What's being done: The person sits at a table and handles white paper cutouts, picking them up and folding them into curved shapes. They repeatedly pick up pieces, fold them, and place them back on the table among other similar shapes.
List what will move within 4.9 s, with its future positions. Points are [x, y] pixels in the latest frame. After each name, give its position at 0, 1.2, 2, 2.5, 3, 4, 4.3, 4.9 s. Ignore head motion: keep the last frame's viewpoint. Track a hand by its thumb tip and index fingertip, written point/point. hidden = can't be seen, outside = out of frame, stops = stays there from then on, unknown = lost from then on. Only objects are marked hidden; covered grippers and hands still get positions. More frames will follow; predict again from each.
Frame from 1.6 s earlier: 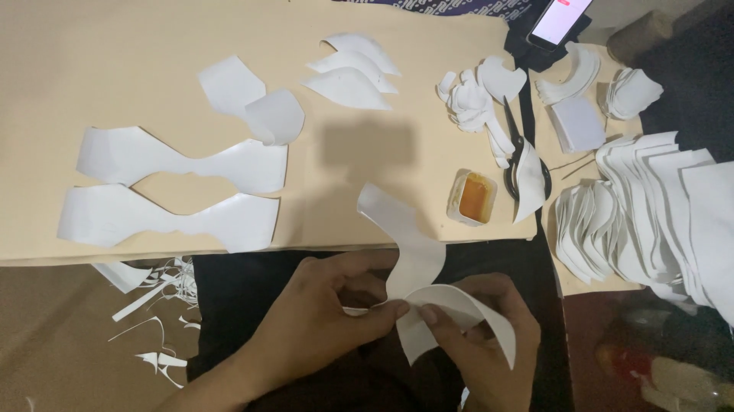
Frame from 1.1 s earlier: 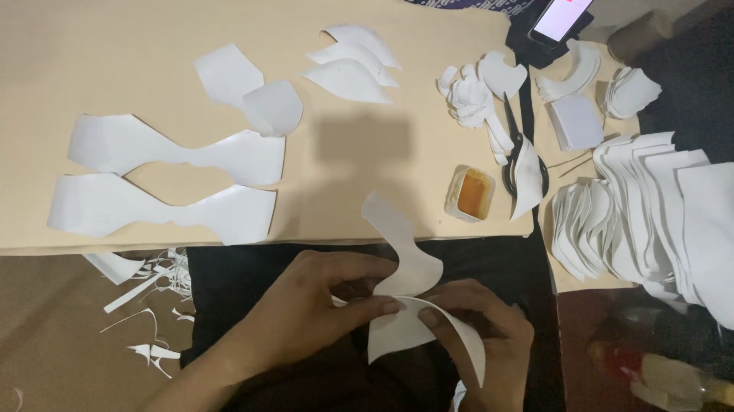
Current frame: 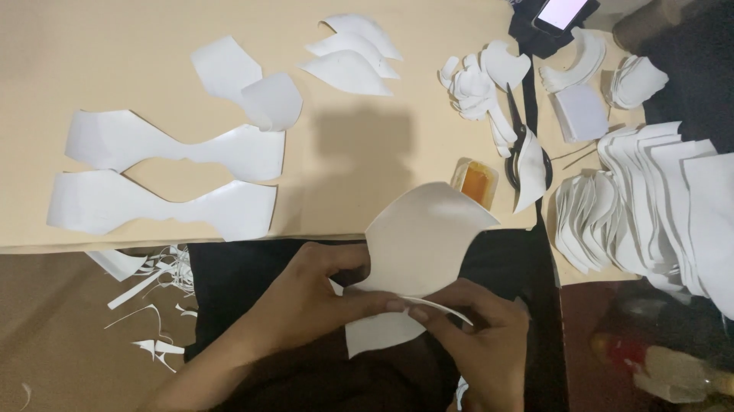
long white hourglass-shaped cutout: [404, 275] [385, 281] [374, 264] [374, 290] [373, 286] [386, 285] [380, 269] [377, 248]
white leaf-shaped cutout: [411, 301] [397, 287] [414, 276] [404, 246] [410, 249] [403, 233] [396, 222] [406, 222]
left hand: [402, 305]/[366, 303] [404, 295]/[397, 292] [383, 248]/[378, 268] [379, 237]/[381, 263] [377, 236]/[379, 263] [389, 219]/[374, 247] [376, 207]/[365, 230] [386, 241]/[350, 252]
right hand: [415, 305]/[421, 305] [413, 293]/[432, 279] [452, 230]/[503, 176] [408, 251]/[428, 199] [403, 262]/[429, 210] [410, 266]/[435, 213] [407, 272]/[432, 219] [389, 283]/[401, 220]

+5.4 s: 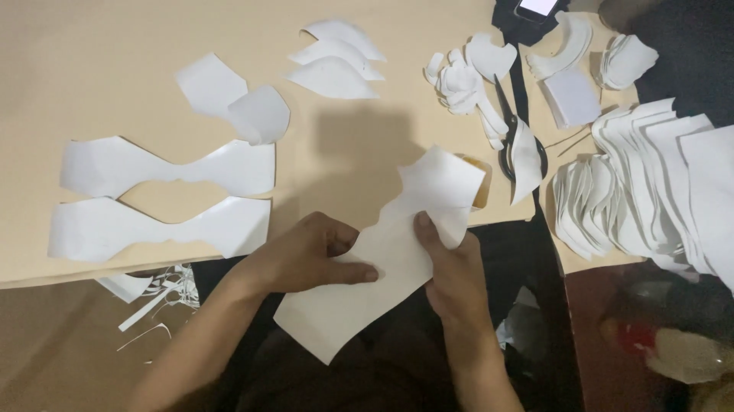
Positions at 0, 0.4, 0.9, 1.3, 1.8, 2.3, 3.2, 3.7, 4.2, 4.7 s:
long white hourglass-shaped cutout: [378, 261] [409, 206] [401, 216] [406, 224] [414, 213] [413, 197] [483, 181] [584, 188] outside outside
left hand: [368, 272]/[349, 268] [359, 259]/[384, 233] [343, 205]/[367, 199] [285, 195]/[338, 169] [355, 184]/[377, 170] [359, 173]/[364, 157] [412, 174]/[425, 169] [414, 187]/[446, 194] [358, 228]/[395, 221] [352, 199]/[341, 233]
right hand: [423, 213]/[410, 210] [468, 209]/[460, 172] [442, 230]/[449, 196] [459, 226]/[465, 200] [444, 219]/[461, 183] [446, 219]/[455, 196] [515, 204]/[506, 174] [589, 217]/[582, 195] outside [598, 206]/[613, 200]

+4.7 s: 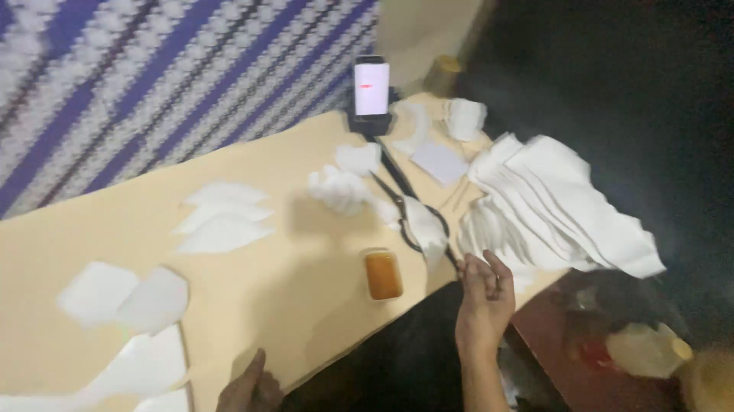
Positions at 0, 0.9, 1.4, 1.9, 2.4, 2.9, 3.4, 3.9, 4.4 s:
long white hourglass-shaped cutout: [124, 300] [119, 295] [151, 295] [179, 366] outside outside outside [202, 360] [213, 367]
white leaf-shaped cutout: [224, 235] [224, 235] [224, 235] [224, 235] [232, 229] [320, 386] [327, 411] [372, 385] [371, 362]
left hand: [266, 347]/[262, 392] [142, 303]/[125, 319] [192, 310]/[180, 301] [214, 278]/[216, 260] [210, 246]/[207, 238] [290, 386]/[274, 400] outside [247, 331]/[218, 343] [242, 340]/[233, 328]
right hand: [474, 267]/[487, 254] [327, 345]/[320, 338] [316, 334]/[312, 330] [285, 335]/[284, 305] [317, 344]/[318, 323] [348, 336]/[304, 353] [381, 364]/[311, 361] [360, 365]/[365, 365] [358, 351]/[349, 341]

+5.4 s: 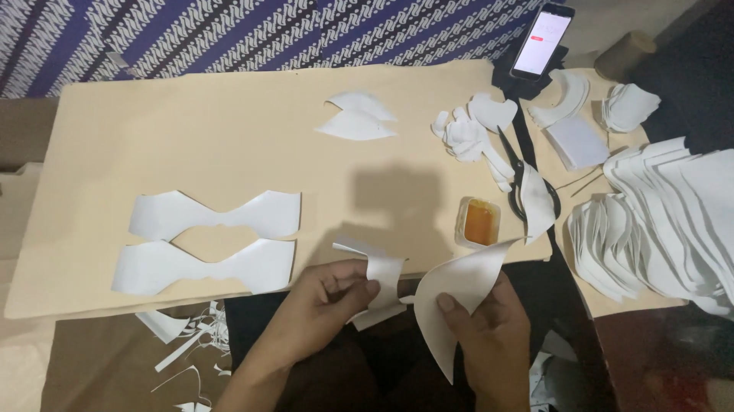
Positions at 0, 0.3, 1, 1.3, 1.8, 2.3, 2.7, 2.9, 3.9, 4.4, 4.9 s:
long white hourglass-shaped cutout: [382, 282] [381, 286] [363, 252] [362, 238] [357, 243] [360, 279] [355, 287] [351, 284] [351, 286] [348, 279] [353, 281]
white leaf-shaped cutout: [453, 295] [454, 311] [438, 305] [437, 303] [434, 304] [418, 321] [409, 323] [399, 323] [399, 317] [402, 310] [391, 291]
left hand: [381, 284]/[395, 291] [385, 305]/[403, 285] [384, 304]/[409, 298] [385, 303]/[407, 301] [397, 323]/[405, 292] [395, 330]/[396, 311] [390, 330]/[347, 326] [387, 333]/[377, 315] [394, 322]/[387, 311] [397, 317]/[390, 294] [395, 319]/[362, 283]
right hand: [442, 299]/[463, 263] [439, 312]/[462, 279] [423, 315]/[440, 282] [420, 315]/[440, 286] [419, 318]/[437, 293] [424, 331]/[434, 330] [421, 331]/[428, 329] [422, 331]/[424, 329] [422, 331]/[431, 334] [418, 320]/[434, 312] [418, 298]/[433, 273]

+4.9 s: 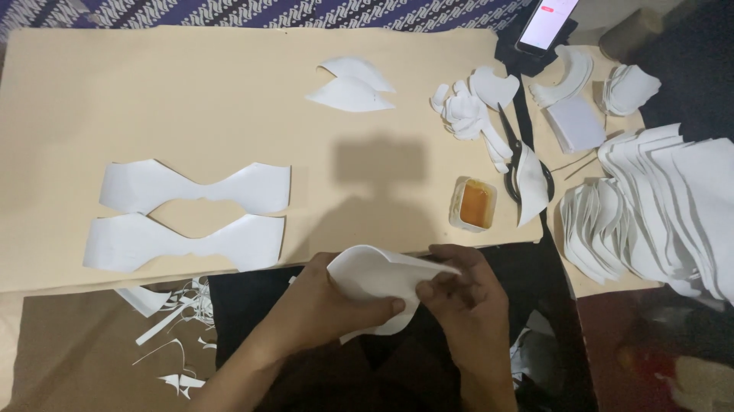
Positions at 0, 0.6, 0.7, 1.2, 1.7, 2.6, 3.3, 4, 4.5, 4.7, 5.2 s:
long white hourglass-shaped cutout: [382, 286] [363, 292] [366, 280] [373, 294] [368, 294] [373, 282] [378, 269] [411, 273] [416, 252] [405, 248] [398, 252]
white leaf-shaped cutout: [399, 280] [398, 268] [400, 256] [401, 254] [396, 243] [379, 228] [393, 239] hidden hidden hidden hidden
left hand: [399, 307]/[361, 267] [365, 240]/[366, 269] [372, 248]/[372, 272] [385, 268]/[373, 274] [376, 242]/[359, 265] [383, 247]/[371, 216] [382, 261]/[388, 254] [391, 300]/[379, 289] [400, 297]/[390, 285] [394, 289]/[385, 283] [384, 262]/[373, 272]
right hand: [420, 284]/[437, 258] [400, 268]/[423, 211] [400, 264]/[425, 208] [392, 263]/[429, 208] [396, 271]/[424, 215] [399, 280]/[434, 231] [393, 298]/[436, 223] [418, 271]/[405, 242] [420, 274]/[428, 235] [437, 268]/[453, 264] [469, 233]/[501, 186]

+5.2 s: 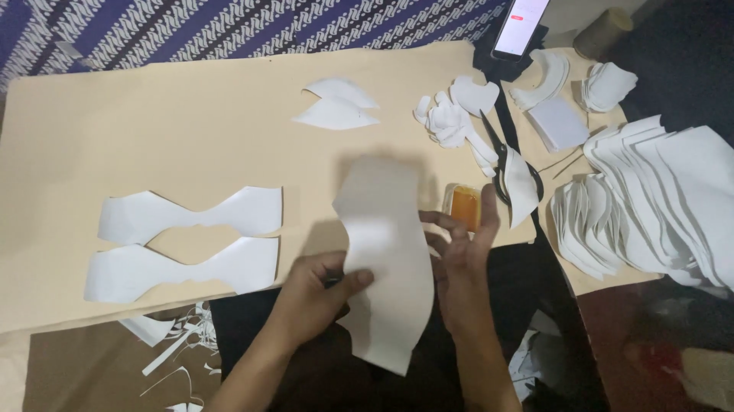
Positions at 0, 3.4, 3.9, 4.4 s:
white leaf-shaped cutout: [335, 114] [335, 114] [346, 117] [413, 279]
left hand: [372, 274]/[361, 285] [314, 133]/[309, 124] [340, 134]/[338, 124] [303, 242]/[290, 213]
right hand: [447, 241]/[479, 193] [474, 267]/[477, 249] [466, 273]/[458, 267] [421, 283]/[410, 269]

